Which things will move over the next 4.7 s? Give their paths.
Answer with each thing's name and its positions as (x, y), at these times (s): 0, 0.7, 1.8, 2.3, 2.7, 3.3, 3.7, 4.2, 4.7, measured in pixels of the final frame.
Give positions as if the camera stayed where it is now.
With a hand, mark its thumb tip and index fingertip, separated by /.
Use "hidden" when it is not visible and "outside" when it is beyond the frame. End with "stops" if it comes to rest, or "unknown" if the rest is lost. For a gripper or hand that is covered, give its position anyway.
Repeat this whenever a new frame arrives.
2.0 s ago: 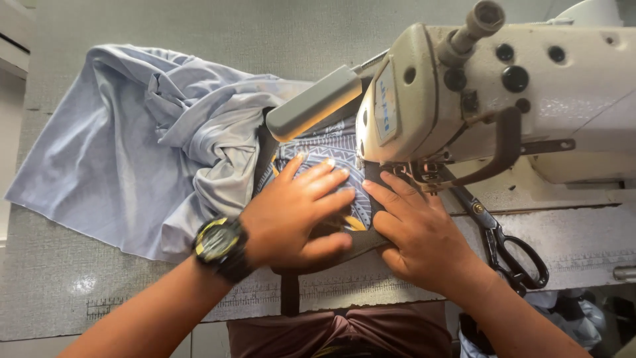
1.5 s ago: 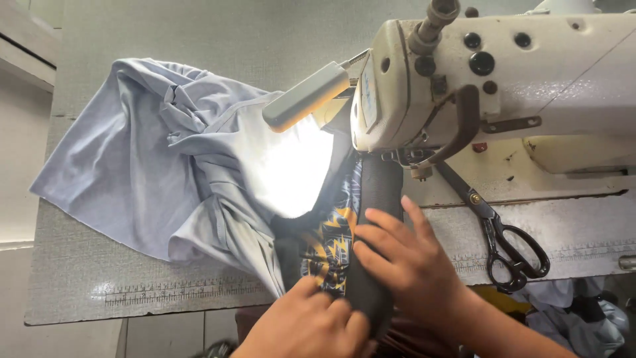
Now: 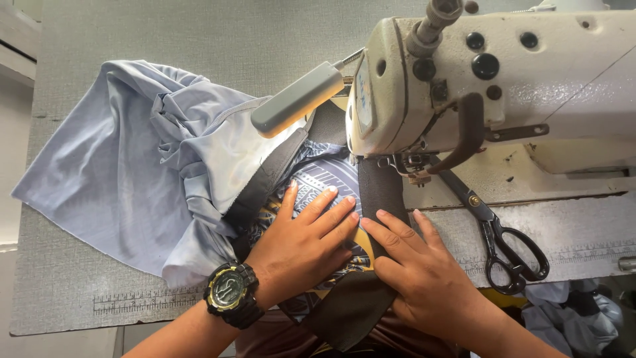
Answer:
light blue shirt with patterned panel and black collar: (219, 184) (216, 185) (213, 150) (223, 165) (236, 175) (225, 174) (224, 176) (221, 178) (219, 170)
left hand: (352, 250)/(358, 219) (353, 242)/(357, 220) (345, 198)/(349, 173) (334, 271)/(344, 259) (375, 310)/(366, 301) (360, 235)/(370, 187) (360, 242)/(364, 193) (353, 243)/(362, 217) (347, 232)/(357, 206)
right hand: (386, 279)/(392, 279) (385, 270)/(390, 274) (399, 226)/(382, 215) (386, 221)/(379, 215) (393, 291)/(374, 268) (412, 278)/(394, 273) (413, 280)/(399, 274) (407, 286)/(396, 273) (398, 269)/(391, 260)

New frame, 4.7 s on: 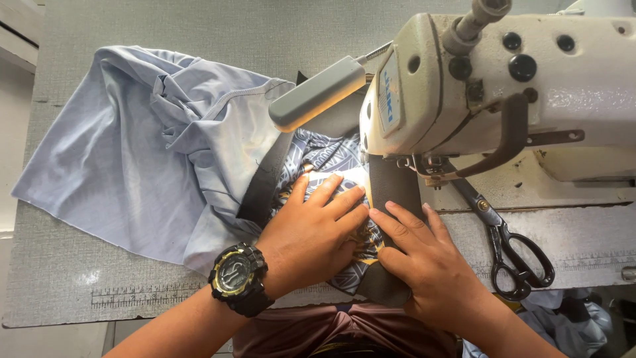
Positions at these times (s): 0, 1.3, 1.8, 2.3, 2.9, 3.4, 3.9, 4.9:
light blue shirt with patterned panel and black collar: (221, 169) (228, 171) (228, 169) (227, 169) (224, 166) (225, 152) (216, 148) (222, 173)
left hand: (350, 238)/(362, 213) (373, 287)/(357, 290) (373, 242)/(387, 212) (374, 251)/(373, 211) (369, 236)/(370, 199) (362, 212)/(363, 187) (366, 222)/(352, 183) (359, 222)/(352, 218)
right hand: (400, 278)/(392, 269) (394, 255)/(380, 247) (391, 262)/(382, 258) (406, 260)/(395, 260) (410, 252)/(390, 243) (403, 238)/(384, 226) (399, 223)/(383, 219) (384, 249)/(375, 239)

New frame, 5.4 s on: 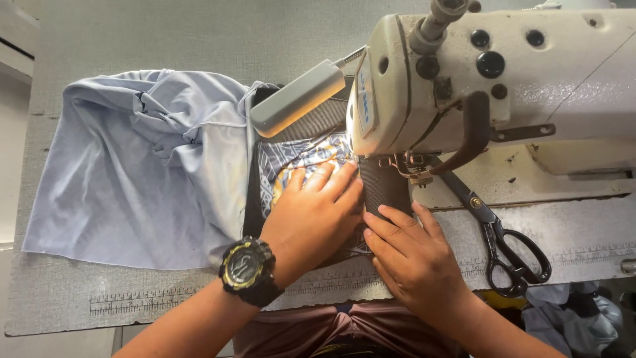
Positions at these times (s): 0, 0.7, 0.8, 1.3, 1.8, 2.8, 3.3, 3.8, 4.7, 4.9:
left hand: (356, 210)/(353, 186) (355, 208)/(352, 182) (353, 200)/(347, 181) (293, 232)/(291, 251) (287, 227)/(282, 250) (351, 241)/(349, 236) (343, 217)/(354, 217) (299, 207)/(306, 227) (346, 270)/(357, 237) (351, 276)/(358, 235)
right hand: (375, 248)/(367, 237) (376, 243)/(366, 232) (374, 237)/(364, 225) (369, 233)/(361, 217) (368, 229)/(366, 229) (375, 246)/(364, 233) (372, 221)/(367, 214) (379, 214)/(383, 216) (363, 254)/(363, 237) (365, 254)/(362, 236)

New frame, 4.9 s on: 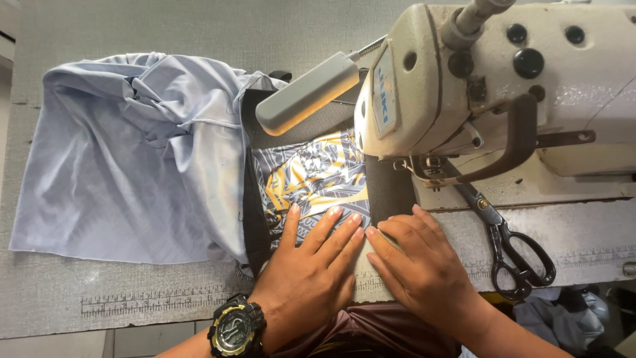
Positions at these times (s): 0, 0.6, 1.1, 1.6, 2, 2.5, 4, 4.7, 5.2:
light blue shirt with patterned panel and black collar: (207, 159) (209, 159) (210, 158) (206, 146) (208, 135) (208, 139) (206, 117) (202, 107) (203, 109)
left hand: (356, 274)/(363, 231) (365, 215)/(364, 217) (365, 212)/(364, 206) (361, 193)/(356, 190) (353, 205)/(357, 200) (347, 220)/(359, 207) (341, 184)/(354, 171) (343, 170)/(351, 153) (340, 173)/(349, 158)
right hand: (371, 252)/(369, 233) (367, 252)/(368, 228) (369, 250)/(373, 233) (365, 234)/(369, 216) (365, 224)/(368, 205) (369, 228)/(369, 208) (364, 199)/(367, 173) (388, 194)/(391, 165) (619, 202)/(634, 179)

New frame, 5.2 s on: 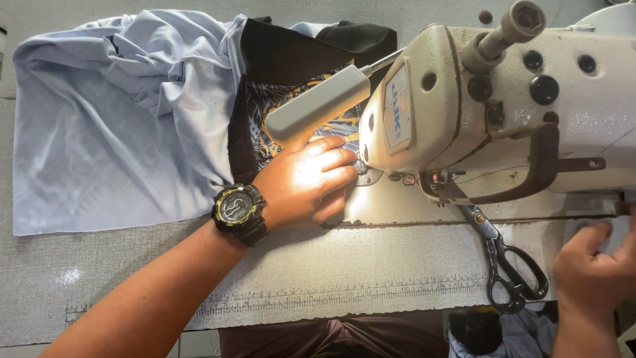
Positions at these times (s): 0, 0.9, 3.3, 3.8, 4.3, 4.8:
light blue shirt with patterned panel and black collar: (204, 119) (202, 122) (199, 126) (234, 259) (240, 235) (241, 215)
left hand: (341, 189)/(350, 174) (339, 191)/(348, 176) (318, 187)/(326, 171) (362, 307)/(354, 315) (347, 229)/(347, 233) (331, 222)/(332, 226)

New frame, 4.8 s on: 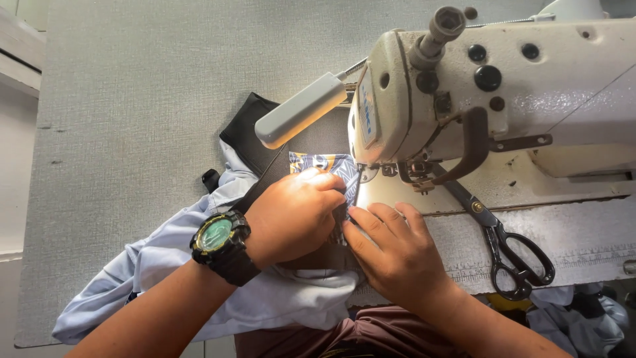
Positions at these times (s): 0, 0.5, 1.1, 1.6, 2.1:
light blue shirt with patterned panel and black collar: (238, 209) (238, 210) (232, 208) (230, 197) (230, 187)
left hand: (324, 212)/(325, 216) (354, 217)/(342, 178) (354, 213)/(339, 175) (349, 201)/(333, 163) (345, 186)/(332, 147)
right hand: (358, 242)/(350, 227) (368, 241)/(358, 229) (365, 236)/(357, 226) (368, 227)/(353, 215) (368, 216)/(351, 201)

